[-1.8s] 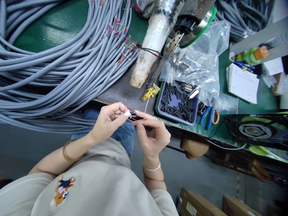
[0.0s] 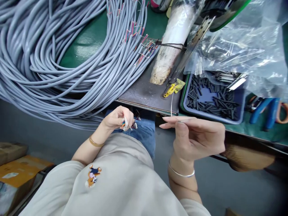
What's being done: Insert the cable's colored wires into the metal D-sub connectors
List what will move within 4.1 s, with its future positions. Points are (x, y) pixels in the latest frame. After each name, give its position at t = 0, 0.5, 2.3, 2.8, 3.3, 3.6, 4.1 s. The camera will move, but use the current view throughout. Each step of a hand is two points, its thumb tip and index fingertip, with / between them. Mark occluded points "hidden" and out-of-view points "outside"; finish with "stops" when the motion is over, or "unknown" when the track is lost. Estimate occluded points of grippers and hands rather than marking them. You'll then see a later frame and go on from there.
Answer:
gray cable with colored wire ends: (126, 124) (142, 109) (127, 128) (136, 125) (146, 148) (140, 107) (155, 115)
thin silver solder wire: (172, 104) (200, 113) (180, 112) (174, 107) hidden hidden hidden
left hand: (128, 121)/(121, 124) (147, 109)/(139, 112) (129, 129)/(124, 132) (140, 123)/(135, 127) (153, 138)/(144, 146) (146, 107)/(136, 111) (162, 117)/(152, 117)
right hand: (172, 120)/(176, 120) (184, 147)/(173, 141) (159, 138)/(154, 131) (155, 125)/(157, 129) (253, 82)/(249, 87) (233, 77)/(233, 81) (194, 127)/(199, 131)

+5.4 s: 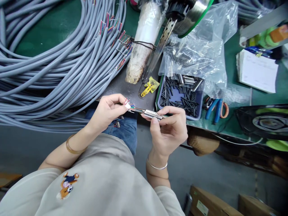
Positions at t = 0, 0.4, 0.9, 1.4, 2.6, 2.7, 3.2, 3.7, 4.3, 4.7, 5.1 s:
gray cable with colored wire ends: (128, 106) (130, 106) (132, 110) (132, 104) (133, 99) (133, 99) (133, 98) (133, 97) (132, 102) (133, 99) (133, 98)
metal D-sub connector: (152, 115) (154, 113) (151, 105) (145, 102) (142, 97) (141, 96) (141, 97) (141, 95) (138, 99) (139, 97) (140, 96)
left hand: (133, 108)/(126, 109) (136, 108)/(130, 109) (137, 112)/(131, 113) (136, 108)/(131, 109) (138, 100)/(131, 102) (139, 101)/(131, 102) (136, 101)/(131, 102) (136, 100)/(131, 102) (137, 104)/(131, 106) (135, 102)/(130, 104) (134, 101)/(130, 103)
right hand: (151, 117)/(155, 126) (153, 116)/(156, 125) (151, 113)/(153, 113) (147, 112)/(149, 114) (144, 109)/(145, 113) (145, 110)/(145, 114) (143, 108)/(143, 113) (141, 107)/(142, 110) (144, 106)/(145, 108) (141, 106)/(143, 110) (141, 106)/(143, 109)

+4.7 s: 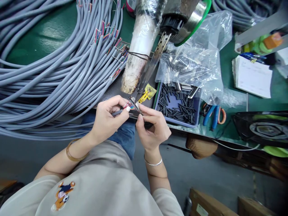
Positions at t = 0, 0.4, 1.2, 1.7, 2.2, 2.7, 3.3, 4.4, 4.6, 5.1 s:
metal D-sub connector: (135, 106) (136, 105) (136, 104) (135, 106) (136, 103) (136, 106) (134, 104) (134, 100) stops
left hand: (130, 111)/(126, 113) (130, 110)/(126, 113) (131, 107)/(128, 111) (132, 111)/(126, 113) (133, 109)/(127, 112) (134, 113)/(128, 112) (132, 110)/(127, 110) (133, 105)/(126, 107) (135, 107)/(127, 108) (134, 107)/(127, 107)
right hand: (138, 115)/(139, 119) (137, 114)/(139, 118) (138, 112)/(139, 117) (138, 114)/(139, 119) (136, 112)/(138, 115) (139, 115)/(140, 119) (137, 113)/(138, 116) (135, 110)/(136, 112) (136, 110)/(136, 114) (135, 110)/(135, 111)

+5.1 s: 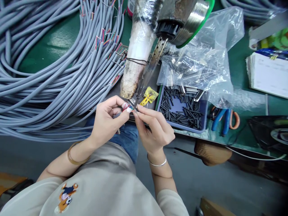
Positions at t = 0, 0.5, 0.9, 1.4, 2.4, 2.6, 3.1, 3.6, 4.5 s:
gray cable with colored wire ends: (128, 110) (129, 111) (130, 121) (126, 120) (129, 110) (128, 109) (129, 110) (129, 111) (129, 108)
metal D-sub connector: (132, 104) (133, 107) (135, 114) (132, 115) (133, 105) stops
thin silver solder wire: (148, 106) (149, 108) (149, 110) (166, 110) hidden hidden hidden (149, 106) hidden
left hand: (133, 112)/(126, 112) (133, 113)/(127, 114) (134, 125)/(128, 124) (131, 123)/(124, 121) (135, 112)/(126, 112) (136, 112)/(125, 113) (135, 113)/(127, 112) (135, 114)/(127, 113) (138, 110)/(127, 111)
right hand: (135, 114)/(134, 116) (136, 116)/(136, 120) (139, 123)/(136, 123) (137, 134)/(140, 133) (137, 116)/(136, 120) (136, 117)/(135, 121) (137, 116)/(136, 120) (136, 117)/(135, 124) (136, 114)/(135, 118)

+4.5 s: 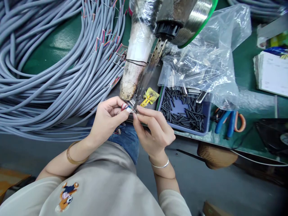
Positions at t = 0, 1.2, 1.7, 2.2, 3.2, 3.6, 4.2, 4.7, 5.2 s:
gray cable with colored wire ends: (128, 109) (122, 124) (125, 128) (123, 123) (126, 110) (127, 112) (126, 112) (126, 113) (127, 115)
metal D-sub connector: (132, 106) (135, 124) (132, 125) (132, 122) (134, 107) (134, 109) stops
left hand: (138, 112)/(126, 112) (127, 130)/(122, 127) (125, 137)/(127, 129) (128, 127)/(121, 125) (129, 113)/(126, 114) (128, 114)/(125, 116) (126, 114)/(124, 117) (127, 115)/(126, 118) (126, 116)/(129, 120)
right hand: (135, 115)/(134, 119) (144, 133)/(141, 132) (132, 129)/(132, 130) unknown

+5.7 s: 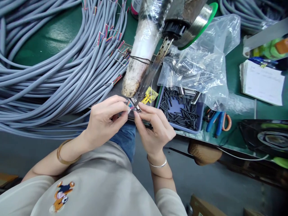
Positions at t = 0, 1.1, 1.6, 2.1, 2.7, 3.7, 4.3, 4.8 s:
gray cable with colored wire ends: (128, 109) (129, 119) (126, 122) (126, 116) (129, 109) (129, 108) (128, 111) (125, 119)
metal D-sub connector: (135, 104) (134, 114) (136, 119) (133, 113) (135, 103) (135, 104) (134, 109) (136, 113)
thin silver solder wire: (151, 94) (152, 106) (161, 109) hidden hidden (154, 98) (153, 101) hidden
left hand: (126, 110)/(129, 116) (126, 122)/(128, 127) (128, 123)/(129, 124) (129, 118)/(129, 118) (129, 111)/(130, 113) (130, 109)/(127, 113) (130, 113)/(128, 116) (127, 123)/(125, 119)
right hand: (135, 113)/(135, 117) (138, 125)/(135, 125) (149, 128)/(145, 130) (139, 124)/(136, 125) (138, 113)/(137, 118) (136, 114)/(135, 118) (136, 116)/(135, 121) (140, 120)/(140, 123)

